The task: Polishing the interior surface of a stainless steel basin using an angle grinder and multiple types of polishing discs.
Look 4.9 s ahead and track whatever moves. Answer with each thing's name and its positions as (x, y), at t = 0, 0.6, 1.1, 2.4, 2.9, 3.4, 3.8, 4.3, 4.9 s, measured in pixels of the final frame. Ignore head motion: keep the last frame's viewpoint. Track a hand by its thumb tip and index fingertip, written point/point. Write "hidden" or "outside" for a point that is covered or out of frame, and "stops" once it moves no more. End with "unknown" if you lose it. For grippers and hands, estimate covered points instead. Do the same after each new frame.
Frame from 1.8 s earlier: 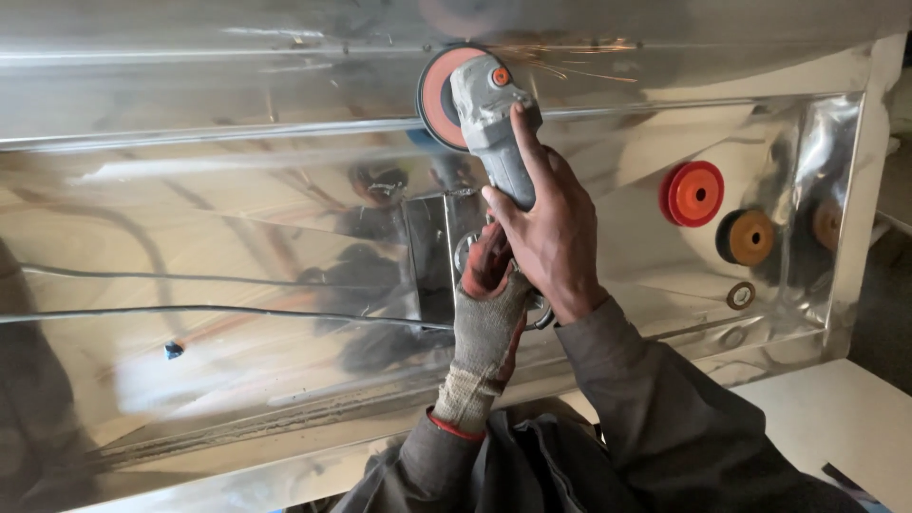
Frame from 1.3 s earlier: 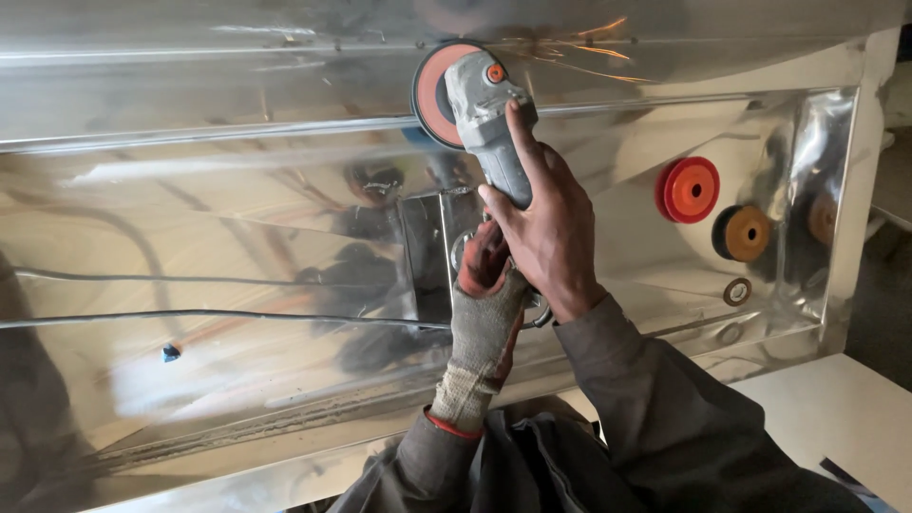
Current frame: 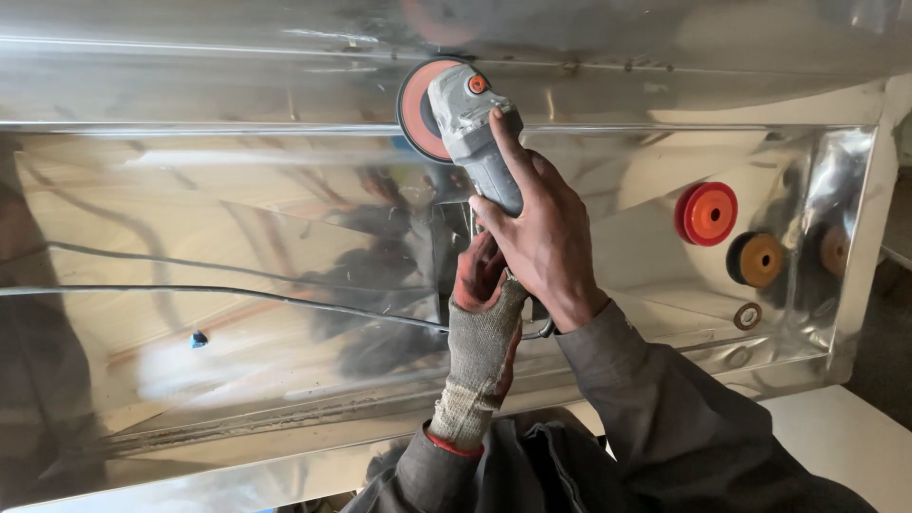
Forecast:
grey corded angle grinder: (486, 165) (477, 164) (470, 166) (440, 171) (420, 167) (420, 169) (417, 172) (400, 169) (394, 167)
left hand: (523, 267)/(492, 229) (512, 271)/(480, 238) (510, 270)/(477, 241) (475, 273)/(455, 239) (468, 271)/(441, 238) (469, 272)/(436, 235) (460, 275)/(428, 239) (451, 272)/(426, 239) (439, 266)/(420, 242)
right hand: (477, 201)/(496, 117) (469, 202)/(489, 113) (460, 202)/(480, 117) (430, 204)/(447, 119) (415, 208)/(422, 121) (411, 205)/(420, 122) (408, 207)/(417, 123) (393, 207)/(396, 121) (389, 204)/(393, 122)

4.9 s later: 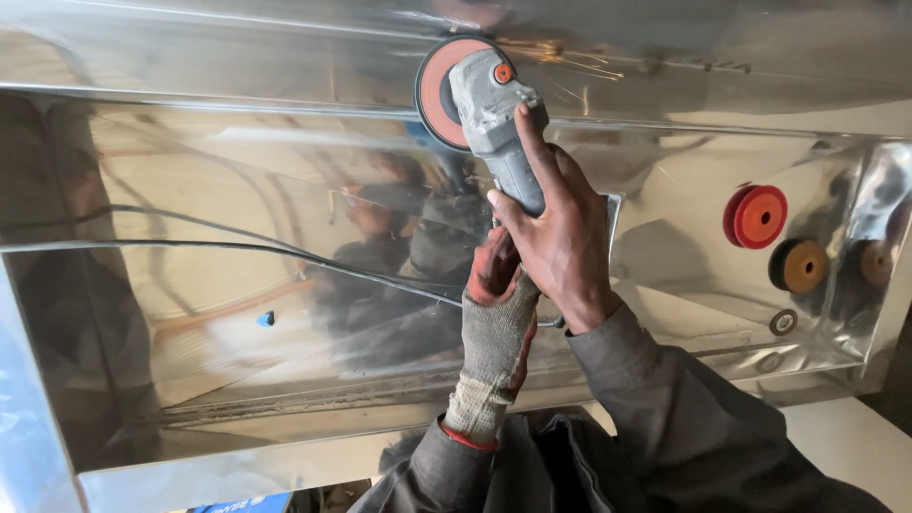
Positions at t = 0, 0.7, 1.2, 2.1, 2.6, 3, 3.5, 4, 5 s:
grey corded angle grinder: (507, 157) (505, 161) (498, 167) (472, 155) (581, 292) (606, 372) (511, 452) (476, 471) (646, 430)
left hand: (541, 256)/(518, 232) (542, 268)/(511, 226) (528, 273)/(511, 239) (513, 264)/(492, 213) (592, 468)/(573, 338) (591, 477)/(531, 369) outside outside (639, 509)/(623, 447)
right hand: (495, 193)/(524, 112) (490, 195)/(522, 115) (485, 204)/(511, 120) (466, 199)/(481, 101) (582, 293)/(632, 210) (600, 376)/(601, 314) (498, 411)/(488, 378) (459, 433)/(464, 413) (625, 469)/(691, 400)

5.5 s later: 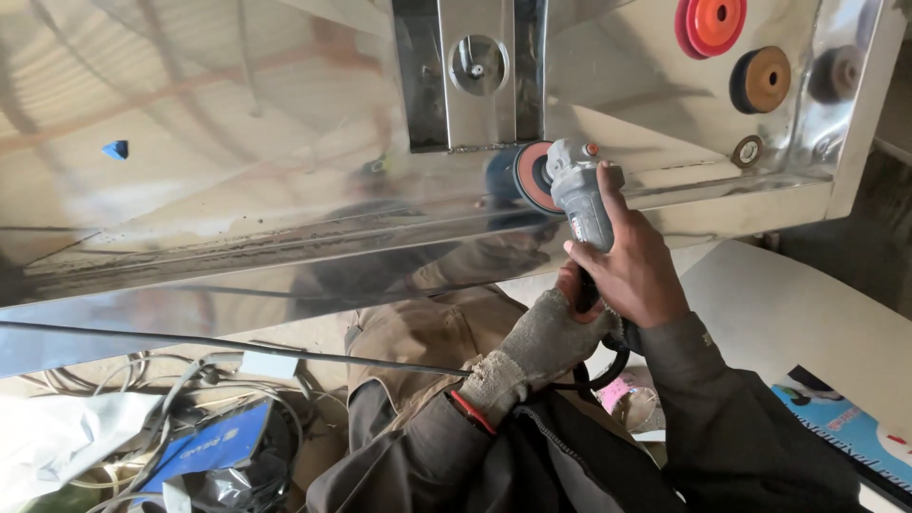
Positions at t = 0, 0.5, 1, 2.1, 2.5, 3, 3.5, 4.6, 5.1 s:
grey corded angle grinder: (584, 211) (569, 204) (541, 204) (624, 146) (526, 78) (514, 28) (517, 13) outside outside
left hand: (634, 316)/(595, 247) (624, 294)/(590, 255) (607, 290)/(575, 260) (631, 263)/(598, 194) (524, 198)/(500, 144) (519, 147)/(495, 106) (528, 130)/(501, 86) (537, 83)/(509, 32) (536, 78)/(511, 38)
right hand: (569, 239)/(602, 164) (555, 232)/(577, 154) (532, 236)/(543, 153) (583, 179)/(677, 82) (501, 107)/(555, 7) (495, 58)/outside (496, 64)/outside (506, 50)/outside (504, 38)/outside

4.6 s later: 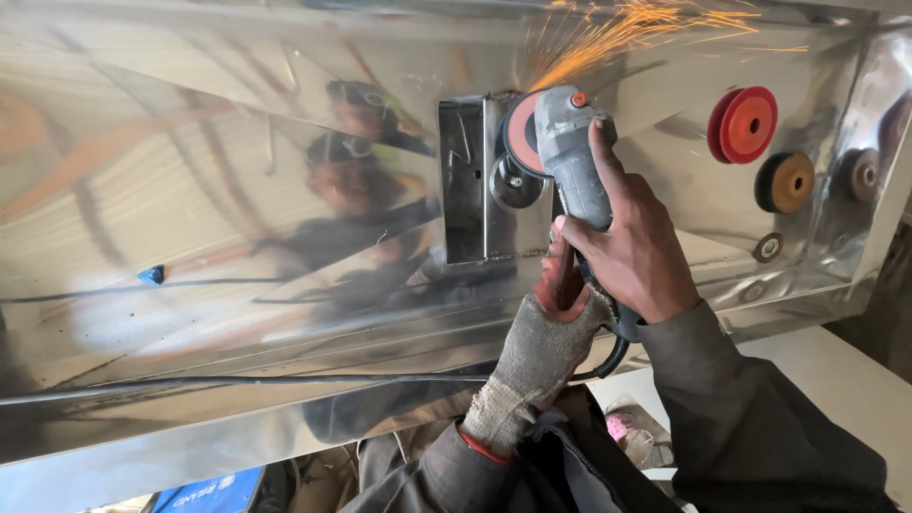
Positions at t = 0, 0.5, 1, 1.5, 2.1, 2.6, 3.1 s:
grey corded angle grinder: (579, 178) (579, 171) (575, 169) (586, 172) (599, 171) (605, 171) (613, 168)
left hand: (602, 284)/(568, 211) (600, 277)/(568, 214) (594, 278)/(561, 216) (611, 283)/(572, 220) (614, 280)/(576, 219) (616, 278)/(583, 218) (623, 273)/(587, 212)
right hand: (562, 224)/(599, 122) (563, 215)/(598, 112) (559, 214)/(593, 109) (564, 219)/(609, 114) (577, 217)/(625, 114) (583, 218)/(633, 114) (591, 208)/(641, 107)

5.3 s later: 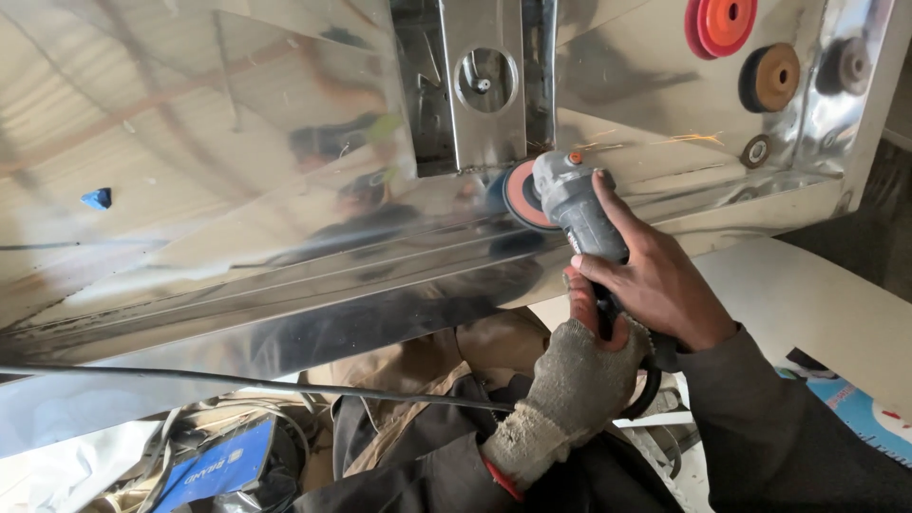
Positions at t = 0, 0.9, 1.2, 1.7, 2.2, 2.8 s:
grey corded angle grinder: (586, 222) (543, 237) (589, 218) (527, 234) (589, 219) (530, 233)
left hand: (625, 319)/(568, 270) (588, 331)/(535, 283) (623, 318)/(573, 267) (567, 335)/(537, 285) (625, 317)/(571, 261) (551, 314)/(556, 285)
right hand: (574, 266)/(593, 171) (539, 276)/(549, 178) (582, 263)/(601, 170) (530, 280)/(534, 182) (575, 259)/(597, 166) (534, 279)/(538, 181)

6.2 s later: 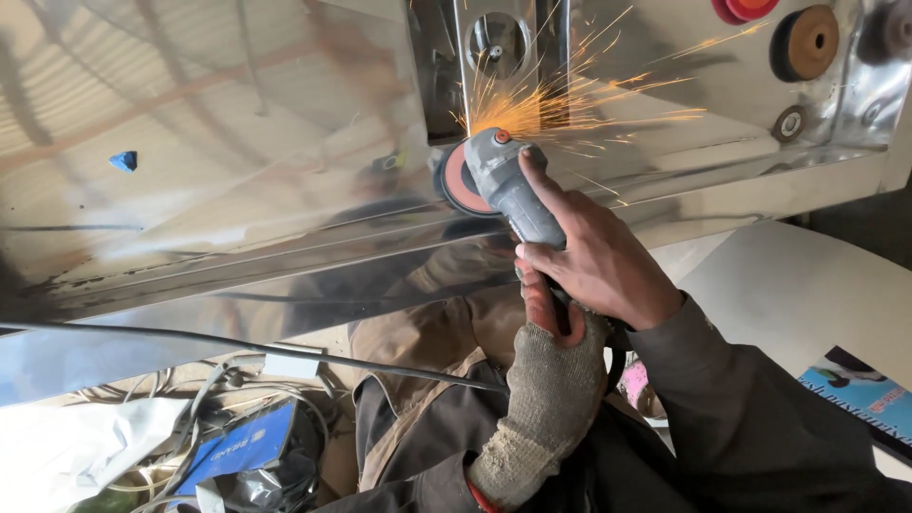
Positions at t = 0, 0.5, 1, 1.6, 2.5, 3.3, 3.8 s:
grey corded angle grinder: (523, 207) (597, 189) (555, 196) (533, 201) (527, 202) (537, 201) (616, 188)
left hand: (551, 303)/(561, 272) (614, 276)/(585, 246) (609, 298)/(543, 253) (591, 304)/(536, 265) (586, 303)/(529, 263) (594, 303)/(541, 260) (641, 289)/(588, 241)
right hand: (528, 251)/(526, 153) (586, 232)/(603, 136) (554, 240)/(561, 139) (541, 247)/(547, 146) (535, 246)/(541, 144) (549, 247)/(557, 149) (594, 228)/(623, 138)

